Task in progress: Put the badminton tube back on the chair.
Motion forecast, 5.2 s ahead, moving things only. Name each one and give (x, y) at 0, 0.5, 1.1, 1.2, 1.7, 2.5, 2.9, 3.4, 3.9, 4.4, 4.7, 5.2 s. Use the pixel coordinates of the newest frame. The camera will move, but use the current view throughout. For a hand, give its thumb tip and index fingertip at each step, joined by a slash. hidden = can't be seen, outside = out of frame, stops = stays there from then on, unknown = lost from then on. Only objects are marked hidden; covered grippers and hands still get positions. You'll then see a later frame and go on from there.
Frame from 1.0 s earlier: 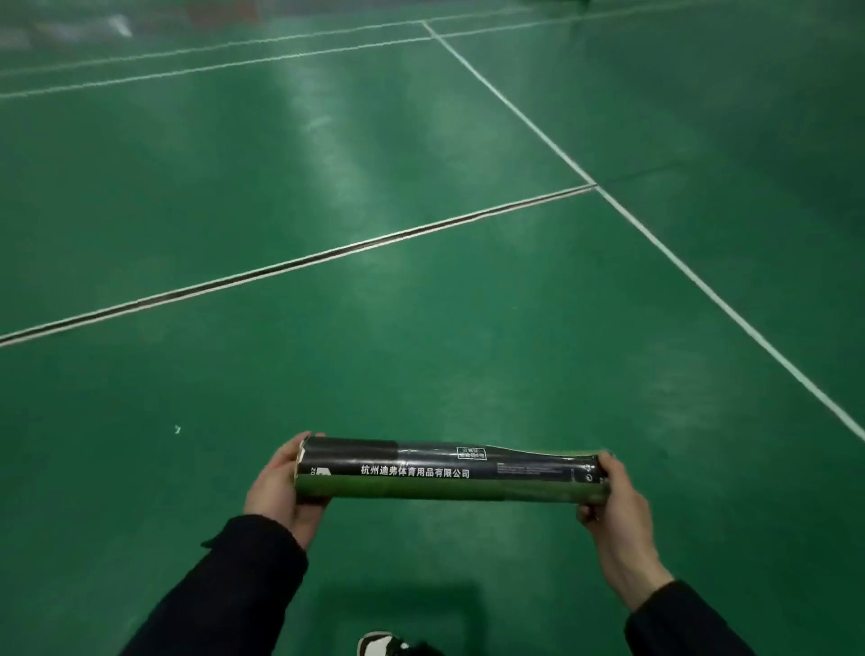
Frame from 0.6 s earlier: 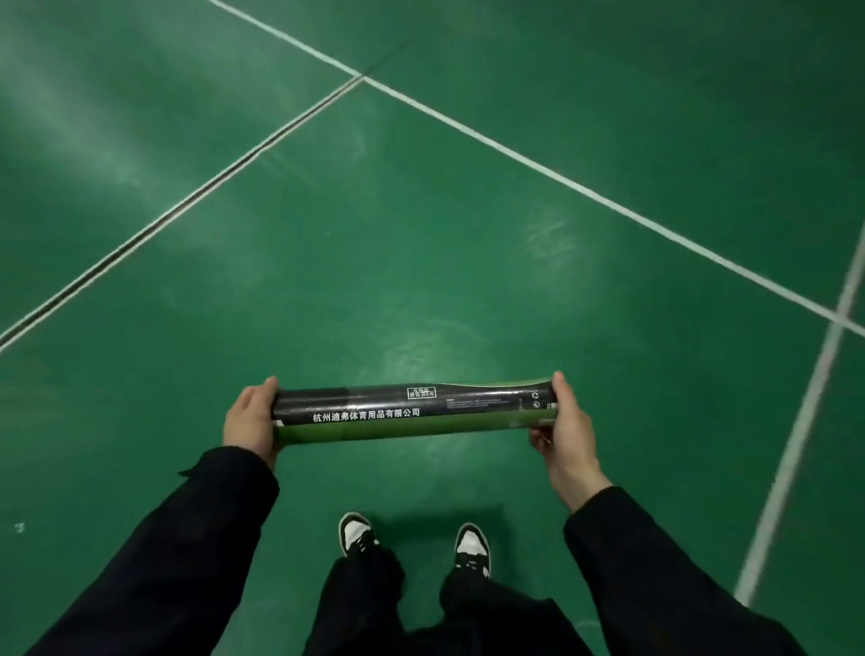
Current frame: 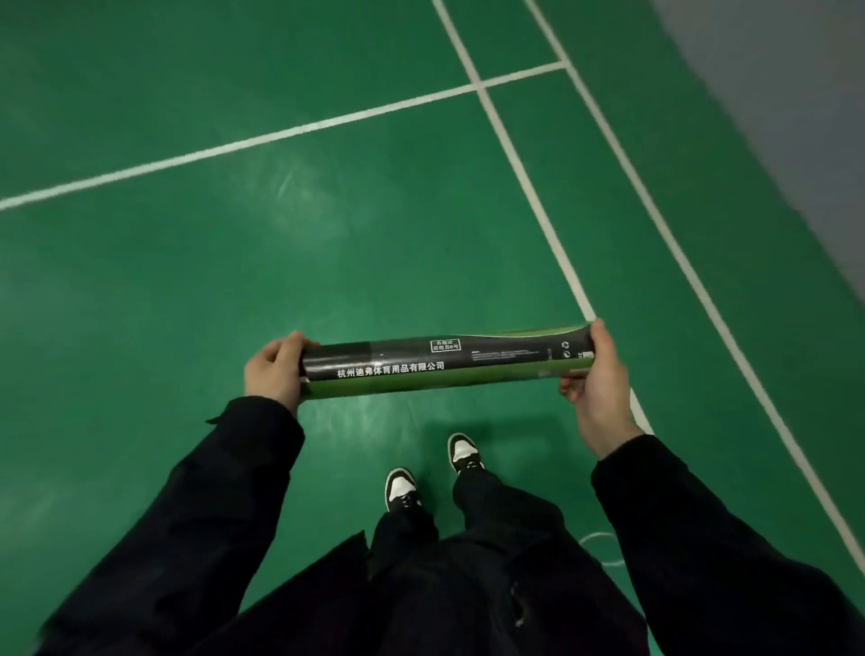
green and black shuttlecock tube: (447, 361) (810, 388) outside outside outside outside outside outside outside outside outside outside
left hand: (303, 338)/(316, 350) (671, 241)/(699, 265) outside outside outside outside outside outside outside outside outside outside
right hand: (592, 325)/(570, 347) outside outside outside outside outside outside outside outside outside outside outside

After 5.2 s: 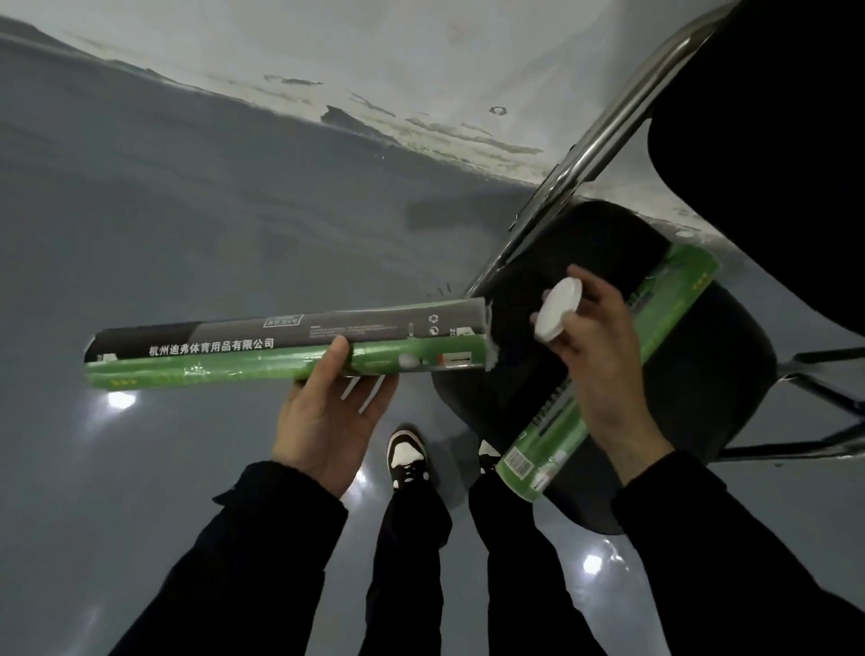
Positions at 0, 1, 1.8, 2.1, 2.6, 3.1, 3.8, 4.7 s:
green and black shuttlecock tube: (289, 346) (326, 367) (441, 358) (423, 366) (538, 380) (543, 386) (566, 412) (619, 402)
white round tube cap: (557, 308) (599, 383) (714, 392) (708, 406) (790, 443) (792, 434) hidden (546, 564)
left hand: (349, 344)/(353, 338) (402, 375)/(408, 365) (524, 361)/(510, 347) (524, 373)/(497, 349) (398, 305)/(342, 329) (343, 294)/(351, 315) (388, 346)/(398, 367) (599, 397)/(590, 366)
right hand: (558, 317)/(568, 274) (597, 429)/(616, 343) (691, 384)/(692, 318) (678, 392)/(690, 326) (750, 415)/(780, 378) (764, 407)/(786, 358) (796, 393)/(745, 398) (599, 522)/(636, 433)

